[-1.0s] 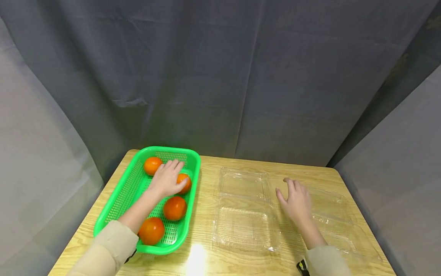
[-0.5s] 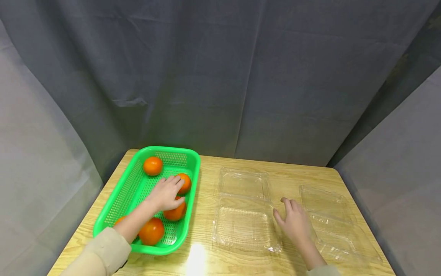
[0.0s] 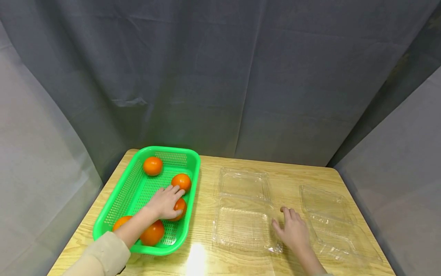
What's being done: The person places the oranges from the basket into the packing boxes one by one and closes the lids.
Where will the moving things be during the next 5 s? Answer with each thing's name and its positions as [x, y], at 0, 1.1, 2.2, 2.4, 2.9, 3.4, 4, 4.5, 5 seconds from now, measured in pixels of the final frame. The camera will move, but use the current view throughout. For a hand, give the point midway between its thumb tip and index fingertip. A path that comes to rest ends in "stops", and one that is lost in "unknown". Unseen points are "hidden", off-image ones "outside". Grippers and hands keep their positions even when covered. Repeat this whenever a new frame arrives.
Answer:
orange: [176, 209] [176, 209] [179, 192] [184, 188] [210, 189] [237, 198] [252, 211] [256, 222] [258, 219]
left hand: [191, 199] [189, 206] [192, 189] [197, 187] [221, 188] [248, 199] [263, 211] [266, 221] [268, 219]
right hand: [282, 213] [279, 222] stops

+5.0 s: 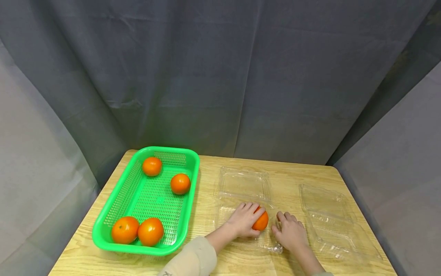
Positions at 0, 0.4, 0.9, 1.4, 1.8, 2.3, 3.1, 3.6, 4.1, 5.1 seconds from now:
left hand: [268, 218] [268, 216] [268, 216] [268, 215] [265, 209] [252, 203] [207, 201] [181, 209] [172, 218] [170, 224]

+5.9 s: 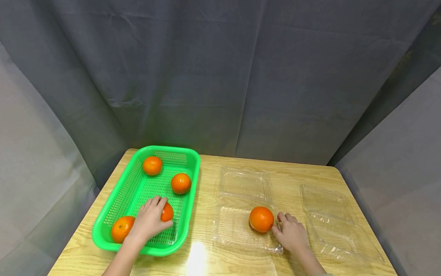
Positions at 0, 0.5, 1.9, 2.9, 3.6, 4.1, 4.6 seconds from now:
orange: [162, 213] [172, 201] [220, 211] [245, 230] stops
left hand: [178, 207] [185, 197] [232, 207] [257, 228] stops

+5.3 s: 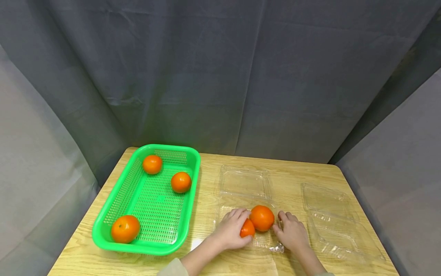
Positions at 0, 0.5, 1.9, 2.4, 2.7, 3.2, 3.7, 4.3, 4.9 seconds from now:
orange: [125, 229] [125, 229] [125, 229] [125, 229] [128, 227] [128, 226] [131, 223] [140, 209] [159, 196]
left hand: [256, 222] [242, 208] [158, 200] [144, 214] [143, 217] [143, 218] [146, 215] [154, 203] [173, 193]

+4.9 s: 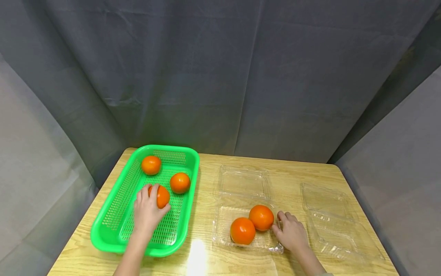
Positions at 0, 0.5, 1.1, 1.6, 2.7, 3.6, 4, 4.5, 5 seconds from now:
orange: [158, 197] [181, 191] [205, 191] [222, 199] [230, 209] stops
left hand: [172, 193] [194, 189] [217, 191] [234, 199] [243, 209] [243, 212] [242, 212] [242, 191] [232, 180]

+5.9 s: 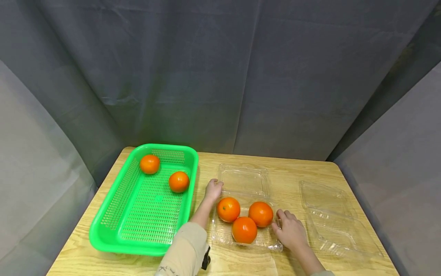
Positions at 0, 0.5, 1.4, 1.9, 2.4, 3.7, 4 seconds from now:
clear plastic clamshell box: [245, 205] [245, 203] [246, 202] [246, 203] [246, 206] [247, 213] [247, 215]
left hand: [227, 179] [228, 176] [235, 156] [236, 159] [235, 166] [236, 183] [236, 189]
right hand: [280, 218] [280, 218] [280, 218] [279, 218] [279, 218] [292, 190] [288, 195]

